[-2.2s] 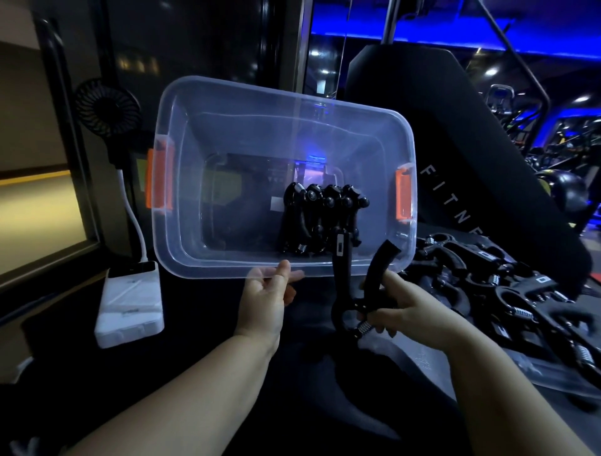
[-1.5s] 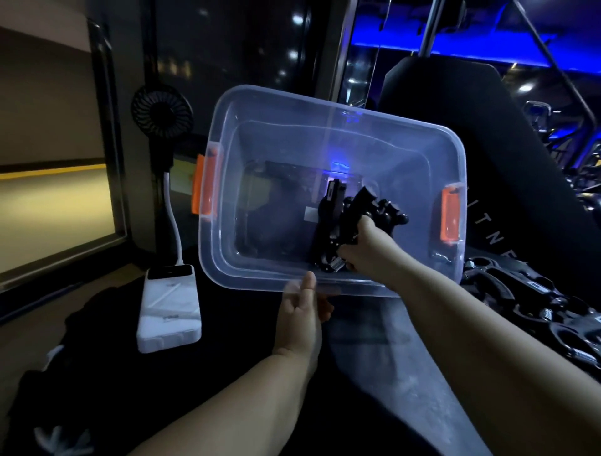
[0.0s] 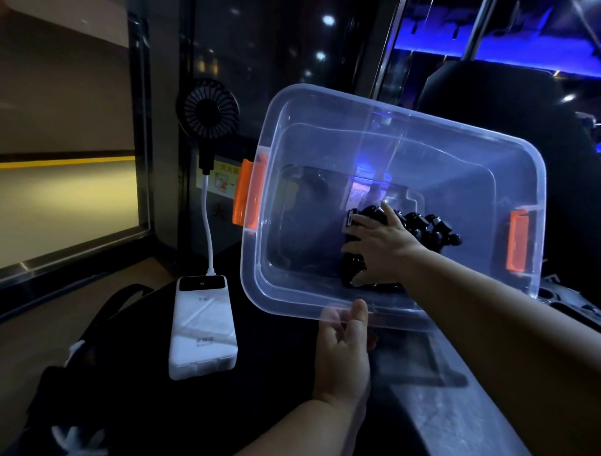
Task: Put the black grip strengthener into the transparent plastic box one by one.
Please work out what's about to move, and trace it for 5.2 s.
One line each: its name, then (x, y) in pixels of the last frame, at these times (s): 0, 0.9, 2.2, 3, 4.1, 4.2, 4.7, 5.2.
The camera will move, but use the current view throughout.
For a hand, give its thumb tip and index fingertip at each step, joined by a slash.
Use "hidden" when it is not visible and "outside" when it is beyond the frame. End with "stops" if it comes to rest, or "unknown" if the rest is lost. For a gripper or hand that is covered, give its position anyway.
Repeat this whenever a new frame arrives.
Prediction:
black grip strengthener: hidden hidden (536, 361) (532, 365) (480, 392) (485, 398) (471, 391) (505, 396)
left hand: (359, 300)/(364, 316) (358, 298)/(362, 315) (355, 296)/(375, 322) stops
right hand: (347, 281)/(338, 246) (356, 259)/(360, 228) (536, 377)/(547, 357) (560, 390)/(537, 350) (481, 430)/(462, 366) (485, 437)/(460, 367) (442, 415)/(453, 382) (484, 417)/(482, 367)

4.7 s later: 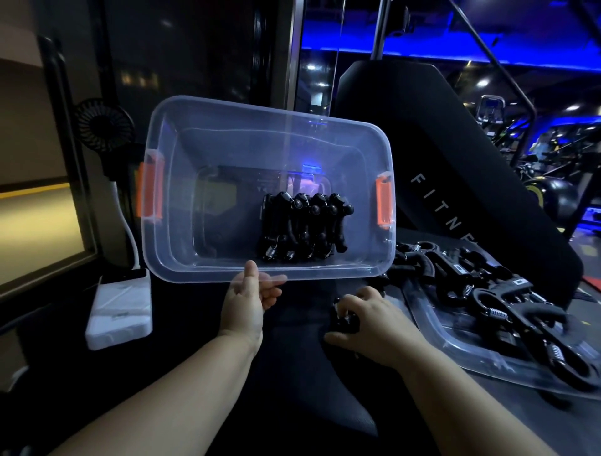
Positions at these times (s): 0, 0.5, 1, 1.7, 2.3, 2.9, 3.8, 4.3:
black grip strengthener: (347, 318) (345, 306) (360, 296) (362, 293) (320, 211) (257, 224) stops
left hand: (250, 260)/(269, 278) (250, 260)/(269, 276) (251, 260)/(269, 277) (251, 261)/(266, 274) (250, 261)/(263, 272) (241, 265)/(255, 271) (242, 266)/(258, 272) (242, 267)/(254, 275)
right hand: (324, 339)/(338, 316) (329, 323)/(333, 292) (378, 278)/(350, 261) (355, 286)/(354, 255) (331, 206)/(336, 184) (256, 222)/(261, 206) (249, 237)/(254, 201) (247, 236)/(249, 204)

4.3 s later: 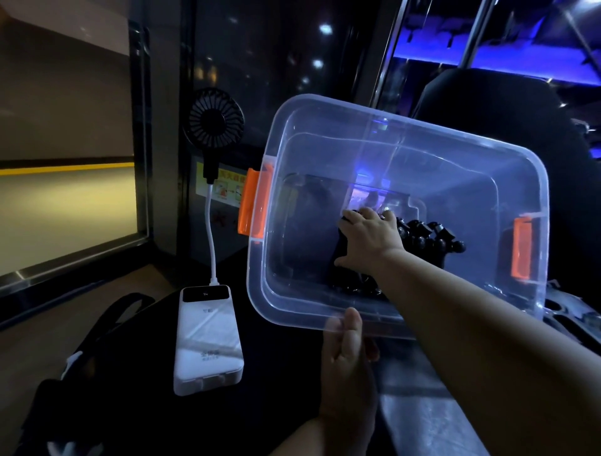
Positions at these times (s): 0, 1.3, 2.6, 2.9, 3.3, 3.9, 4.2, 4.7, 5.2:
black grip strengthener: (345, 250) (359, 253) stops
black grip strengthener: hidden (546, 343) (524, 343) (511, 357) (513, 383) (525, 414) (511, 405) (502, 415) (500, 422)
left hand: (354, 312)/(365, 325) (346, 305)/(365, 319) stops
right hand: (333, 259)/(337, 222) (533, 350)/(532, 356) (486, 367)/(478, 335) (491, 388)/(479, 350) (505, 430)/(484, 383) outside/(504, 435) (511, 440)/(519, 408) outside/(485, 397) outside/(511, 391)

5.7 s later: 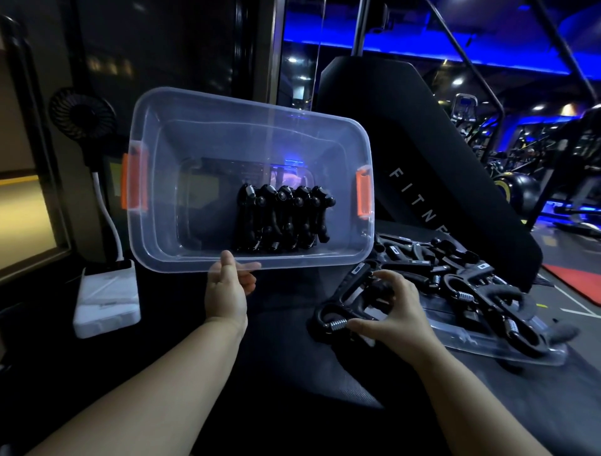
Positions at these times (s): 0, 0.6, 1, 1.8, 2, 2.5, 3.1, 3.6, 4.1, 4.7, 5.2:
black grip strengthener: (352, 303) (368, 284) (371, 262) (242, 218) (241, 219) (229, 219) (231, 220) stops
right hand: (348, 326)/(369, 274) (364, 312)/(382, 254) (359, 289)/(379, 240) (240, 240)/(239, 196) (238, 237)/(237, 200) (224, 232)/(231, 201) (222, 241)/(221, 214) (221, 244)/(221, 217) (241, 220)/(243, 199) (366, 259)/(380, 249) (350, 292)/(372, 275)

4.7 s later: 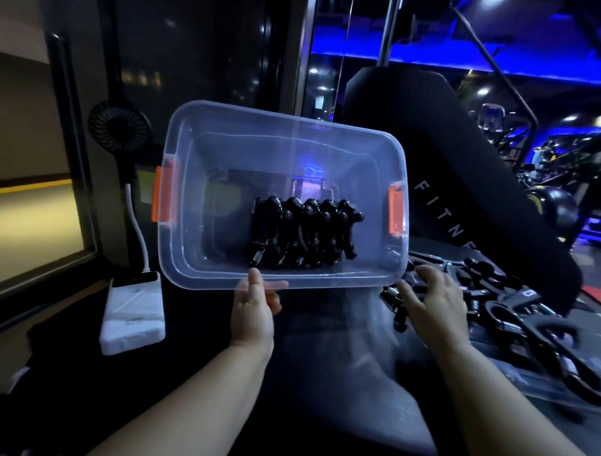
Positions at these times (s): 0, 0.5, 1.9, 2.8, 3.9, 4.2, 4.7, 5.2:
black grip strengthener: (398, 303) (400, 301) (378, 301) (374, 301) (257, 229) (247, 230) stops
right hand: (400, 281)/(415, 269) (381, 315)/(404, 297) (376, 310)/(359, 298) (379, 299)/(378, 281) (257, 226)/(260, 195) (242, 232)/(244, 201) (247, 233)/(248, 200) (247, 228)/(255, 188)

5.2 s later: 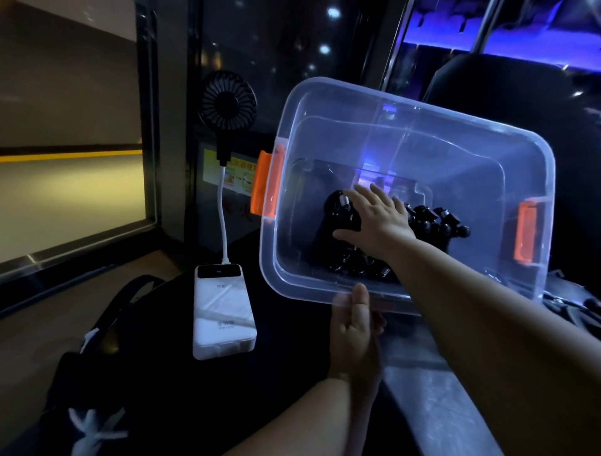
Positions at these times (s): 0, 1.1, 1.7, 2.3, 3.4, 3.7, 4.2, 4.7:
right hand: (334, 228)/(347, 185) (560, 374)/(583, 341) outside outside outside outside outside outside

